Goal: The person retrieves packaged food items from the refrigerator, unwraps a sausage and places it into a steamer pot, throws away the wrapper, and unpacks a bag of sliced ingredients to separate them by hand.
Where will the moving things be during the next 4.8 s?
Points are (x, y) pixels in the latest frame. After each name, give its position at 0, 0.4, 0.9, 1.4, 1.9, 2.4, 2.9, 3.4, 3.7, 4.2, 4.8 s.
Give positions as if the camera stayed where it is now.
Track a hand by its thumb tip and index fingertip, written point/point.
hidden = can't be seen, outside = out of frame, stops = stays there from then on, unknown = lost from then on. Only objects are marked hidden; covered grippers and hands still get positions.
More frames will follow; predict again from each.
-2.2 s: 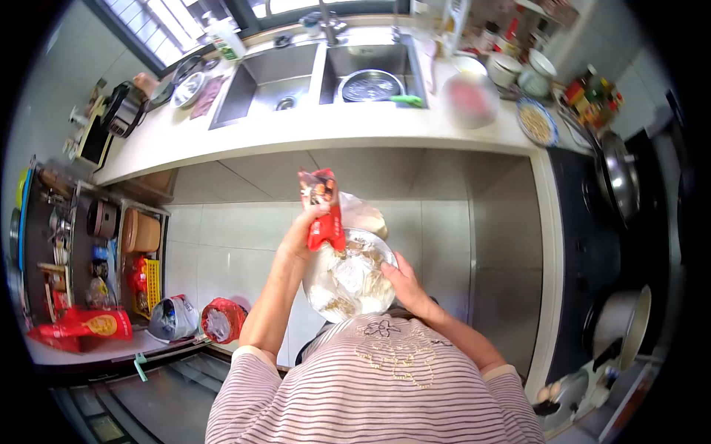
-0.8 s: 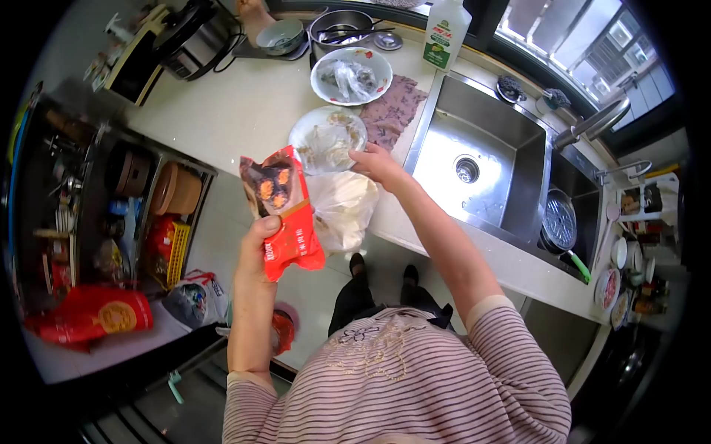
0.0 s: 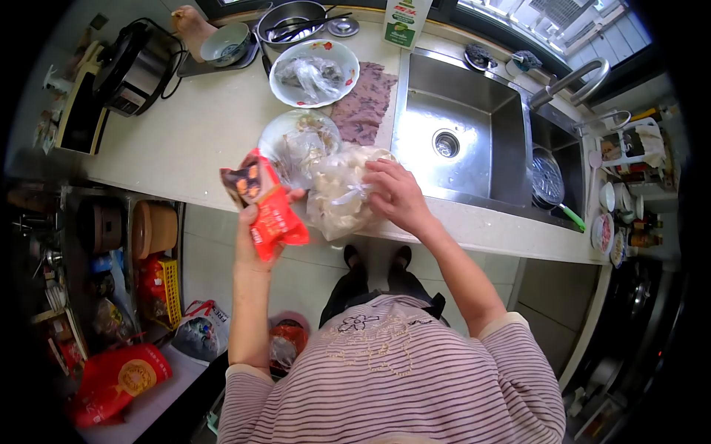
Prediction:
red food packet: (267, 205) (299, 211) (453, 234) (517, 260) (542, 254) (539, 251) (538, 240) (569, 242) (580, 220) (614, 211) (626, 199)
clear bag of pale slices: (347, 191) (349, 191) (362, 189) stops
left hand: (255, 206)/(283, 186) (298, 213)/(312, 199) (433, 224)/(445, 219) (516, 241)/(515, 234) (544, 239)/(545, 236) (547, 222)/(545, 220) (548, 209)/(544, 212) (580, 230)/(574, 221) (583, 198)/(582, 202) (617, 197)/(612, 197) (629, 190)/(623, 187)
right hand: (375, 198)/(367, 178) (371, 208)/(364, 178) (480, 218)/(474, 203) (530, 251)/(531, 240) (549, 247)/(553, 245) (542, 226)/(545, 226) (545, 215)/(547, 216) (600, 220)/(595, 221) (661, 208)/(661, 205) (680, 179)/(678, 180) unknown

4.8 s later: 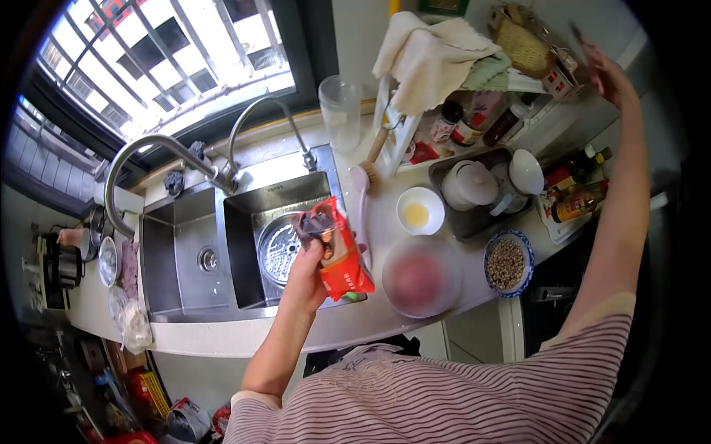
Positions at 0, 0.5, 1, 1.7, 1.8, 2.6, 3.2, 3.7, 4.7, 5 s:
red food packet: (334, 251) (264, 280) (203, 310) (220, 314) (223, 313) (251, 297) (279, 315) (302, 312) (345, 267) (298, 314)
pink kitchen scissors: (592, 64) (315, 339) (238, 371) (265, 381) (269, 380) (284, 359) (362, 329) (521, 215) hidden hidden
left hand: (311, 241)/(336, 225) (280, 305)/(270, 269) (220, 324)/(191, 298) (239, 329)/(216, 302) (238, 325)/(216, 302) (260, 307)/(240, 289) (294, 333)/(288, 304) (296, 305)/(301, 283) (351, 269)/(343, 239) (304, 317)/(300, 302)
right hand: (587, 47)/(580, 51) (335, 409)/(331, 341) (248, 401)/(250, 377) (275, 422)/(279, 385) (281, 417)/(282, 389) (297, 384)/(282, 370) (346, 363)/(352, 325) (503, 233)/(519, 212) (366, 258)/(366, 233) (313, 304)/(314, 300)

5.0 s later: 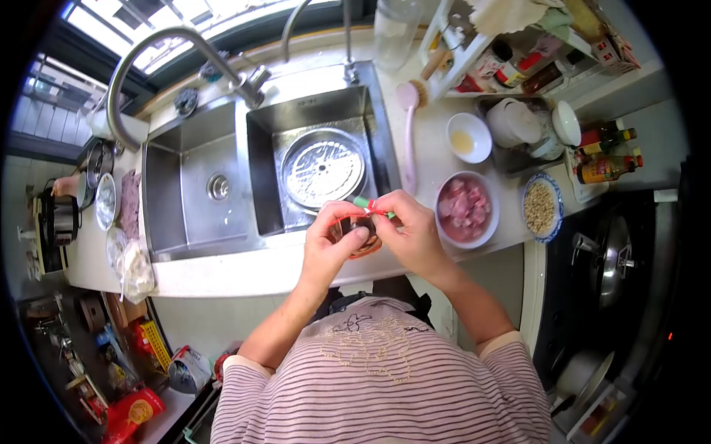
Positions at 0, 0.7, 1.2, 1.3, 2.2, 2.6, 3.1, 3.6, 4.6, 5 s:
red food packet: (358, 230) (290, 275) (286, 287) (284, 288) (290, 285) (291, 288) (287, 286) (286, 282) (277, 282) (281, 274)
left hand: (366, 233)/(361, 214) (286, 277)/(283, 276) (275, 286)/(278, 279) (273, 285)/(278, 277) (281, 282)/(286, 275) (288, 283)/(290, 279) (279, 276)/(281, 273) (280, 280)/(276, 277) (273, 292)/(271, 284) (284, 299)/(282, 285)
right hand: (376, 217)/(379, 211) (300, 264)/(301, 266) (293, 269)/(293, 269) (292, 272)/(292, 272) (305, 279)/(303, 279) (305, 287)/(302, 288) (298, 289)/(295, 290) (296, 289)/(293, 280) (283, 281)/(284, 278) (291, 271)/(293, 272)

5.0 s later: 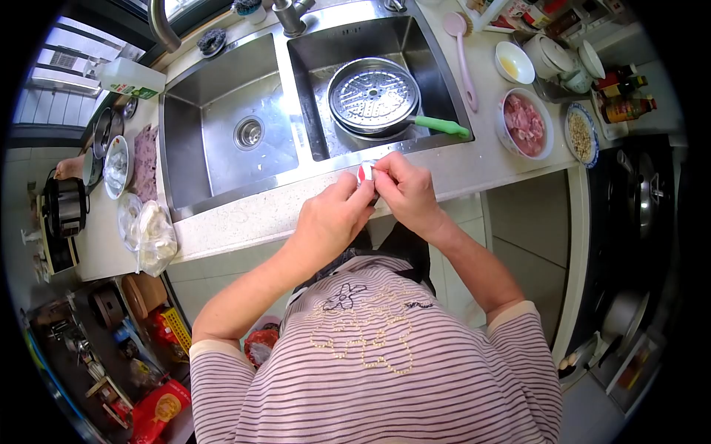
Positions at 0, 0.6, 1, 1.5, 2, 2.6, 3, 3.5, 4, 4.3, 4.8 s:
red food packet: (367, 178) (361, 188) (361, 190) (360, 188) (360, 192) (361, 192) (362, 190) (343, 190) (358, 173) (360, 174) (365, 173)
left hand: (370, 211)/(371, 189) (353, 194)/(356, 180) (357, 186)/(358, 179) (356, 200)/(350, 186) (369, 223)/(365, 227) (372, 214)/(360, 200) (366, 205)/(361, 197) (326, 200)/(325, 197) (351, 176)/(344, 176) (341, 168)/(335, 171) (346, 167)/(342, 171)
right hand: (378, 173)/(380, 174) (364, 168)/(368, 173) (369, 163)/(372, 166) (367, 200)/(375, 195) (379, 215)/(380, 210) (380, 203)/(373, 195) (375, 213)/(372, 175) (350, 200)/(355, 169) (363, 186)/(366, 153) (360, 185)/(362, 150) (357, 188)/(370, 154)

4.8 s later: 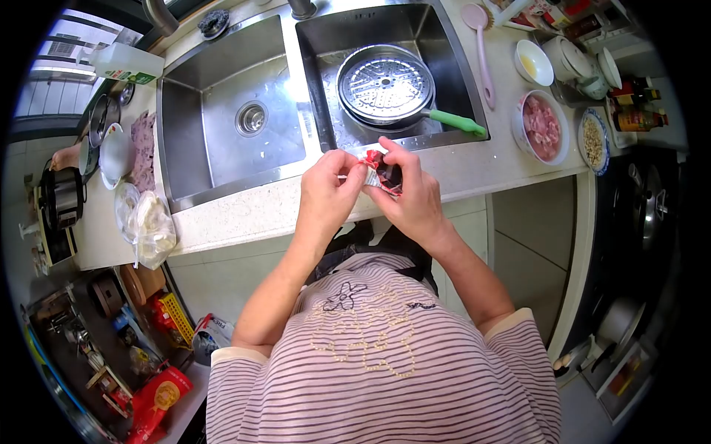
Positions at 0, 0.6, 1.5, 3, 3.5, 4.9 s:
red food packet: (381, 173) (380, 167) (382, 166) (388, 168) (384, 164) (509, 84)
left hand: (361, 166)/(356, 170) (376, 182)/(375, 176) (376, 196)/(389, 177) (382, 165)/(381, 161) (372, 160)/(373, 158) (528, 96)/(502, 72)
right hand: (372, 189)/(387, 153) (404, 174)/(406, 169) (403, 175)/(404, 172) (401, 177)/(404, 174) (403, 164)/(404, 150) unknown

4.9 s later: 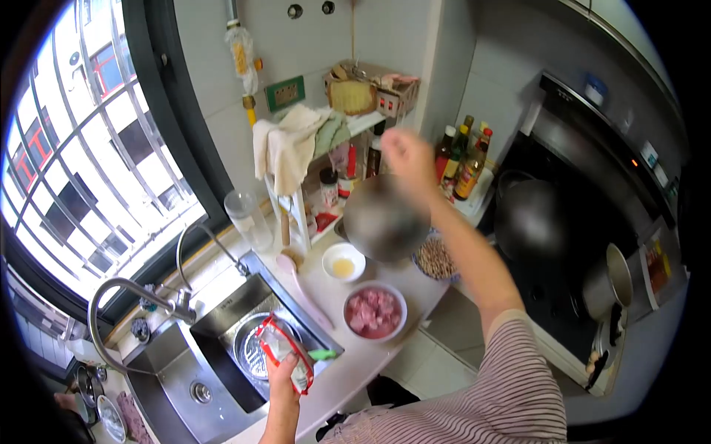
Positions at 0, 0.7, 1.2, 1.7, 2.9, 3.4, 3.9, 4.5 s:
red food packet: (286, 353) (298, 338) (300, 332) (222, 408) (236, 424) (237, 401) (262, 400) (290, 376)
pink kitchen scissors: (396, 80) (388, 79) (412, 116) outside (234, 432) (271, 440) (281, 433) (375, 294)
left hand: (294, 357)/(286, 339) (280, 334)/(295, 331) (294, 335)/(291, 317) (234, 426)/(209, 384) (260, 435)/(227, 407) (259, 406)/(225, 376) (288, 410)/(253, 382) (315, 393)/(295, 363)
right hand: (386, 142)/(387, 143) (398, 74)/(402, 68) (409, 140)/(405, 114) outside (266, 443)/(263, 418) outside outside/(298, 437) (377, 321)/(385, 292)

